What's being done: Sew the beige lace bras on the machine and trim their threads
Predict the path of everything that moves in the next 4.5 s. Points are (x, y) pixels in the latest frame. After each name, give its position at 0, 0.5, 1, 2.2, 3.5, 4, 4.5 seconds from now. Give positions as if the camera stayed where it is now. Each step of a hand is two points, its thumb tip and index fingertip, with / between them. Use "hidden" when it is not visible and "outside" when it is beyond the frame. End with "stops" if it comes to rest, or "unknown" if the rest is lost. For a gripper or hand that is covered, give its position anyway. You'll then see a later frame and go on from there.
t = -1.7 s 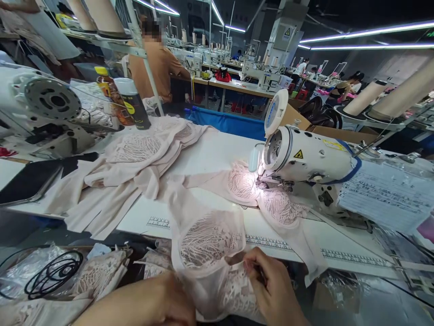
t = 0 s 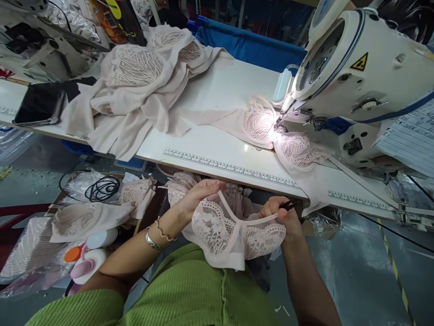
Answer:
beige lace bra: (237, 236) (238, 235) (239, 236) (243, 235) (236, 232) (231, 232) (324, 268)
black thread snips: (287, 206) (290, 207) (293, 209) (313, 214) (337, 215) (274, 224) (426, 262)
left hand: (225, 184)/(207, 199) (225, 185)/(208, 201) (226, 185)/(208, 201) (217, 181)/(202, 200) (214, 181)/(195, 199) (254, 189)/(225, 203) (247, 169)/(246, 169)
right hand: (281, 209)/(280, 220) (284, 213)/(282, 223) (288, 216)/(285, 224) (311, 221)/(296, 225) (334, 216)/(320, 227) (262, 218)/(256, 222) (384, 250)/(362, 261)

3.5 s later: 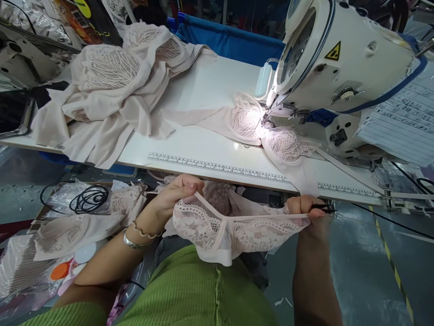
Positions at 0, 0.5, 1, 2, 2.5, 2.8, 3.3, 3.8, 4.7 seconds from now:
beige lace bra: (227, 233) (222, 235) (312, 262) (246, 216) (236, 216) (231, 211) (228, 210) (230, 209) (231, 208)
black thread snips: (323, 207) (262, 222) (404, 249) (268, 217) (266, 221) (292, 227) (271, 220) (292, 213) (293, 208)
left hand: (197, 184)/(181, 203) (236, 189)/(211, 204) (230, 168)/(230, 168) (248, 210)/(251, 204) (239, 203)/(235, 201) (222, 191)/(218, 188) (219, 192)/(216, 188) (218, 186)/(215, 185) (217, 184)/(215, 183)
right hand: (319, 208)/(309, 220) (248, 217)/(245, 221) (365, 241)/(346, 253) (252, 207)/(246, 211) (264, 207)/(256, 216) (276, 220)/(270, 229) (265, 205)/(256, 208) (277, 203)/(277, 212) (275, 199)/(275, 206)

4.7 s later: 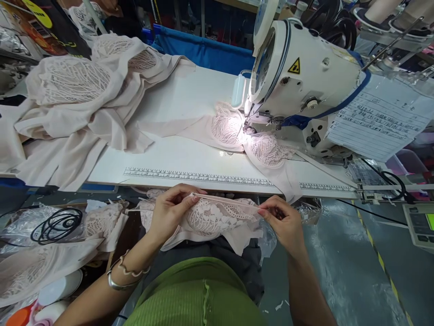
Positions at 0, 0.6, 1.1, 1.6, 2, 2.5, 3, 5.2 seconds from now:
beige lace bra: (216, 220) (234, 232) (242, 235) (244, 234) (245, 234) (242, 233) (242, 232) (184, 265)
black thread snips: (277, 213) (275, 222) (275, 223) (281, 216) (289, 210) (270, 216) (269, 201) (267, 222)
left hand: (200, 196)/(198, 196) (232, 236)/(236, 215) (243, 217)/(238, 226) (245, 218)/(237, 224) (253, 213)/(248, 221) (253, 213)/(251, 219) (252, 211)/(248, 215) unknown
right hand: (259, 205)/(260, 213) (257, 222)/(262, 231) (257, 218)/(260, 221) (258, 209)/(267, 216) (269, 203)/(264, 214) (254, 209)/(253, 209) (269, 201)/(257, 206) (243, 216)/(253, 230)

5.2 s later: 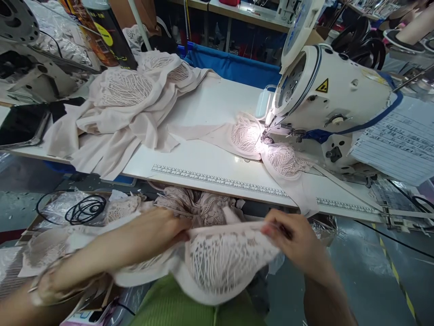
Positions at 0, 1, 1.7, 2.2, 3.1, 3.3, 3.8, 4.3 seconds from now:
beige lace bra: (262, 148) (263, 150) (261, 150) (257, 150) (263, 156) (262, 155) (253, 153) (251, 163)
beige lace bra: (203, 260) (207, 202) stops
black thread snips: (285, 231) (287, 152) (274, 158) (271, 156) (272, 156) (273, 156) (269, 157) (277, 155)
right hand: (261, 222)/(269, 237) (281, 150)/(278, 148) (280, 155)/(263, 147) (280, 156)/(263, 146) (282, 155)/(265, 146) (282, 155)/(264, 146) (275, 151)/(263, 145) (279, 153)/(265, 148)

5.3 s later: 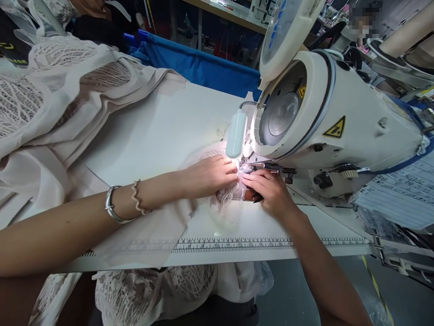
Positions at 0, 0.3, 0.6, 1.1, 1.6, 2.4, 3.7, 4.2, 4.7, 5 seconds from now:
beige lace bra: (220, 168) (216, 158) (213, 158) (210, 155) (207, 155) (207, 150) (210, 134) stops
beige lace bra: hidden hidden hidden hidden hidden hidden outside (207, 247) (206, 241) (206, 236)
black thread snips: (258, 198) (259, 201) (257, 199) (255, 200) (257, 200) hidden hidden (237, 279) (246, 234) (245, 229)
left hand: (225, 176)/(231, 184) (229, 178)/(234, 184) (231, 181)/(233, 183) (235, 183)/(232, 178) (232, 178)/(231, 179) (230, 174)/(237, 180) unknown

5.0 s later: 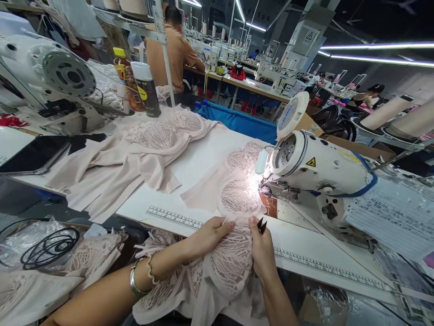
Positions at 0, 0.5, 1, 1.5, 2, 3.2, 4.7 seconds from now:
beige lace bra: (236, 222) (235, 218) (235, 217) (267, 237) (263, 229) (260, 227) (258, 225)
black thread snips: (262, 225) (249, 223) (248, 234) (285, 222) (268, 198) (263, 204) (263, 203)
left hand: (241, 221)/(233, 238) (246, 230)/(239, 246) (220, 173)/(218, 169) (256, 234)/(263, 218) (256, 212)/(258, 212) (255, 216)/(254, 203) (250, 199)/(260, 205)
right hand: (251, 214)/(245, 222) (248, 218)/(248, 229) (246, 233)/(245, 239) (277, 224)/(285, 232) (267, 198)/(265, 197) (267, 202)/(261, 199) (271, 206)/(259, 195)

